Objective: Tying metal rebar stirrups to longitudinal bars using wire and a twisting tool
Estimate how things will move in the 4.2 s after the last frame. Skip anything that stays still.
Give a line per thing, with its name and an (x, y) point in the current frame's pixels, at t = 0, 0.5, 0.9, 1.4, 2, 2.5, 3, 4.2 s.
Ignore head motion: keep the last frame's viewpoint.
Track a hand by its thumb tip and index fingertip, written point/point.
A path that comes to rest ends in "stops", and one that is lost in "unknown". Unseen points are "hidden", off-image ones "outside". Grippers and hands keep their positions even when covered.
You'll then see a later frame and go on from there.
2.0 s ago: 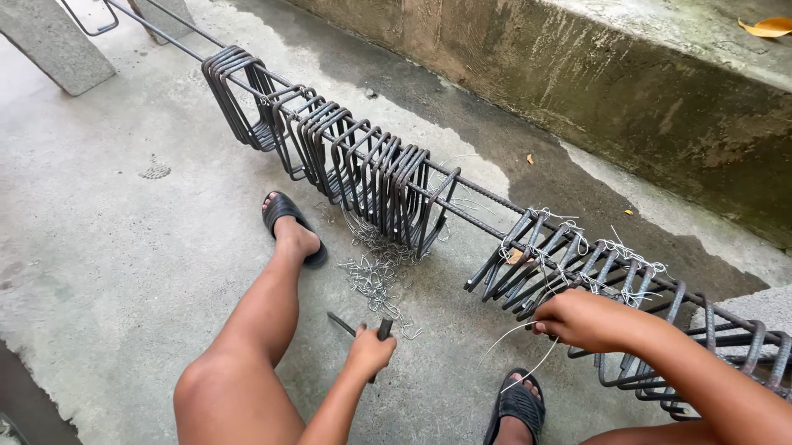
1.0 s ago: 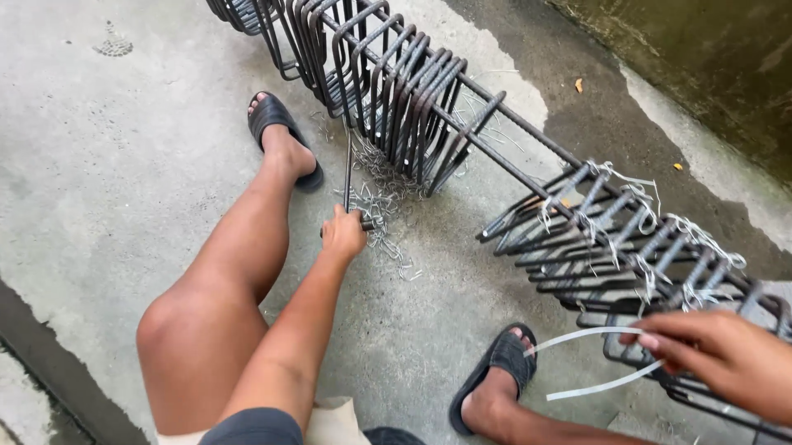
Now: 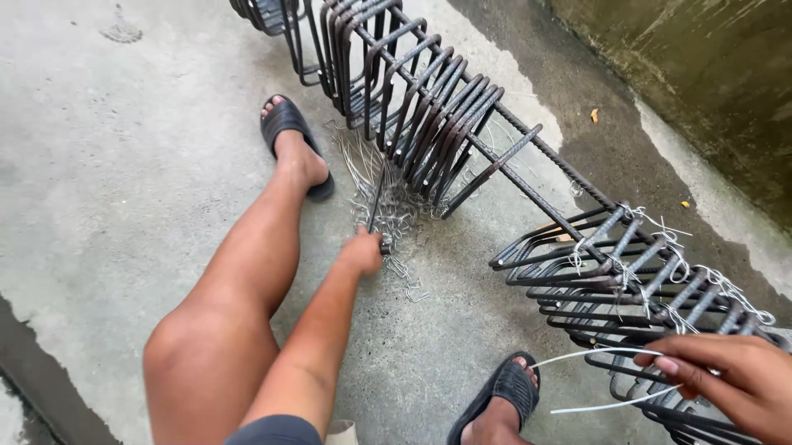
T-handled metal wire twisting hook: (375, 208) (376, 253) (374, 260) (391, 262) (384, 310) stops
single bent piece of tie wire: (625, 368) (670, 348) (672, 320) (667, 320) (623, 338) (584, 265) (519, 246) (505, 286)
bundle of cut tie wires: (375, 185) (373, 212) (365, 211) stops
left hand: (374, 255)/(377, 246) (380, 296)/(377, 287) (369, 283)/(373, 274) (381, 299)/(385, 298) (517, 300)/(516, 268) (546, 274)/(548, 263) (506, 253)/(488, 243) (513, 275)/(520, 298)
right hand: (669, 365)/(645, 369) (734, 364)/(702, 363) (730, 320)/(705, 318) (716, 327)/(696, 329) (674, 343)/(644, 348) (605, 297)/(608, 262) (526, 251)/(524, 209) (529, 286)/(534, 277)

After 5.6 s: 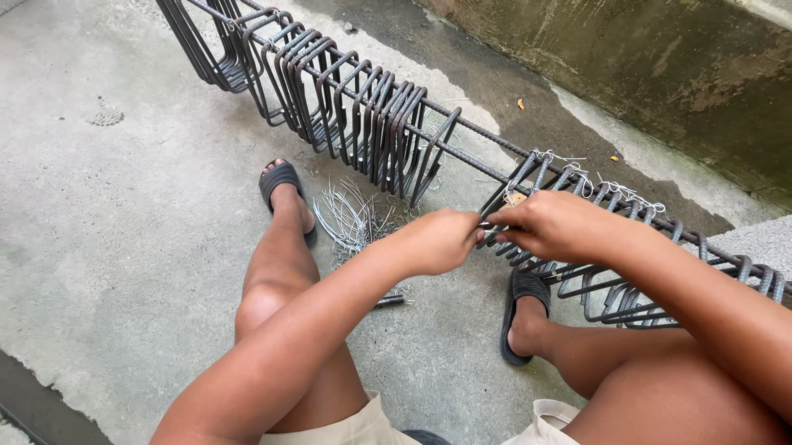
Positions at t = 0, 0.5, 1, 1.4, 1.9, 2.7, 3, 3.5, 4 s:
single bent piece of tie wire: (485, 226) (480, 276) (488, 260) (482, 253) (476, 248) (488, 234) (485, 219) (481, 212) (482, 210)
left hand: (479, 235)/(470, 245) (463, 280)/(456, 289) (464, 269)/(452, 278) (467, 259)/(462, 279) (473, 252)/(475, 271) (480, 239)/(494, 243) (473, 229)/(485, 242) (462, 214)/(463, 232) (466, 211)/(463, 229)
right hand: (502, 232)/(495, 233) (493, 285)/(497, 283) (526, 226)/(522, 228) (502, 250)/(503, 252) (498, 236)/(513, 239) (511, 209)/(530, 212) (511, 213)/(535, 215) (502, 219)/(522, 222) (506, 217)/(514, 215)

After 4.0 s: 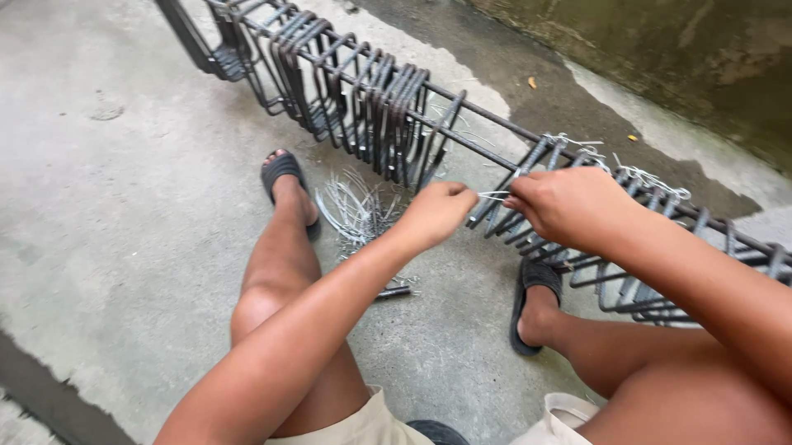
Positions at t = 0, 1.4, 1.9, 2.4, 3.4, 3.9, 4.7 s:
single bent piece of tie wire: (493, 195) (502, 188) (503, 178) (504, 168) (552, 246) (561, 258) (453, 151)
left hand: (476, 197)/(473, 216) (493, 184)/(496, 202) (492, 162)/(494, 182) (494, 149)/(494, 176) (529, 279)/(542, 278) (530, 292)/(562, 249) (444, 119)/(434, 126)
right hand: (518, 202)/(527, 200) (507, 196)/(485, 154) (461, 249)/(426, 205) (521, 176)/(516, 162) (584, 251)/(563, 256) (616, 251)/(593, 250) (463, 168)/(437, 191)

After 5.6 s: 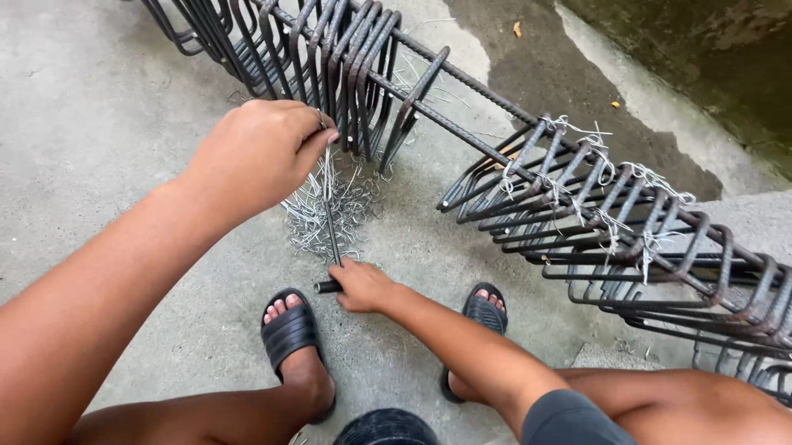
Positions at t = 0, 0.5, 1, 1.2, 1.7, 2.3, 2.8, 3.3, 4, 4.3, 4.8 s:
T-handled metal wire twisting hook: (332, 237) (417, 265) (523, 314) (538, 307) (547, 302) (563, 315) (557, 316) (556, 313) (562, 313) stops
single bent piece of tie wire: (328, 161) (362, 165) (421, 134) (436, 151) hidden hidden hidden hidden hidden (516, 93) (510, 109)
rectangular rebar stirrup: (413, 108) (413, 108) (413, 108) (423, 127) (432, 128) (475, 163) (469, 163) (481, 167) stops
left hand: (327, 134)/(318, 135) (356, 116)/(335, 137) (410, 93)/(403, 113) (435, 106)/(420, 115) (448, 114)/(443, 128) (494, 133)/(484, 154) (496, 130)/(486, 152) (505, 131)/(497, 156) (508, 121)/(484, 136) (501, 100)/(494, 90) (486, 125)/(477, 122)
right hand: (344, 291)/(339, 277) (438, 291)/(454, 284) (573, 337)/(580, 341) (596, 339)/(602, 340) (596, 334)/(595, 334) (619, 355)/(619, 351) (614, 355)/(615, 351) (616, 354)/(620, 353) (605, 349)/(611, 345) (599, 345)/(609, 341) (610, 335)/(615, 331)

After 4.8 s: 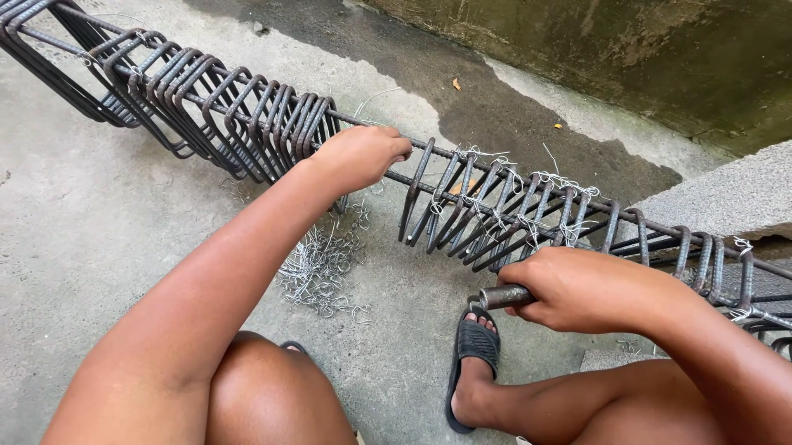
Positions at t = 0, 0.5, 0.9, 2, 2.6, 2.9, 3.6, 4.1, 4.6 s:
T-handled metal wire twisting hook: (490, 298) (516, 282) (543, 308) (486, 303) (490, 293) (498, 274) (487, 275) (472, 268) (474, 255)
single bent piece of tie wire: (419, 139) (419, 150) (420, 159) (425, 165) (419, 168) (425, 181) (421, 190) (417, 179) (414, 171)
left hand: (402, 156)/(398, 155) (401, 159)/(402, 163) (415, 163)/(418, 167) (414, 171)/(421, 171) (418, 165)/(416, 166) (407, 154)/(407, 153) (403, 162)/(396, 170) (406, 164)/(404, 163) (403, 169)/(403, 168)
right hand: (527, 312)/(533, 308) (605, 328)/(556, 313) (623, 374)/(604, 350) (522, 379)/(497, 340) (555, 364)/(518, 323) (571, 353)/(548, 358) (547, 354)/(542, 372) (514, 352)/(512, 371) (524, 321)/(520, 344)

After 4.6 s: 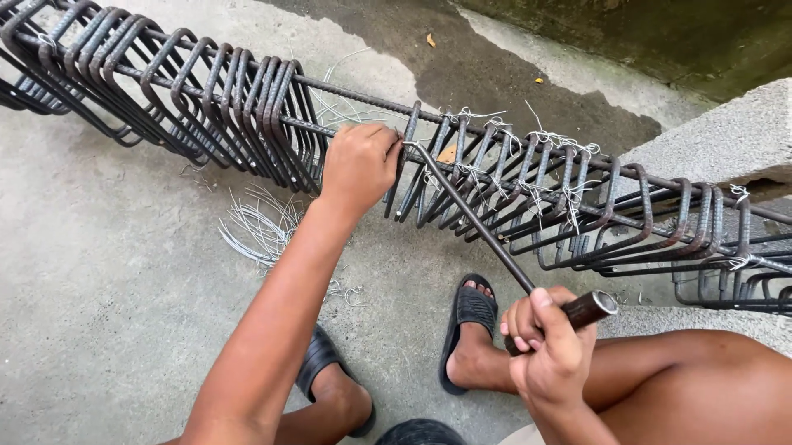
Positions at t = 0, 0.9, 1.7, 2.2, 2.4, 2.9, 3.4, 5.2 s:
T-handled metal wire twisting hook: (485, 234) (468, 227) (471, 226) (464, 171) (462, 167) (448, 215) (478, 170) (406, 39)
left hand: (396, 142)/(396, 141) (394, 139)/(393, 128) (412, 139)/(407, 144) (412, 141)/(410, 142) (410, 141)/(405, 142) (410, 139)/(401, 140) (408, 149)/(403, 150) (410, 143)/(406, 142)
right hand: (543, 299)/(540, 323) (497, 291)/(493, 305) (477, 296)/(490, 326) (483, 234)/(489, 237) (500, 236)/(478, 173) (474, 308)/(465, 251) (544, 235)/(505, 190) (454, 80)/(461, 83)

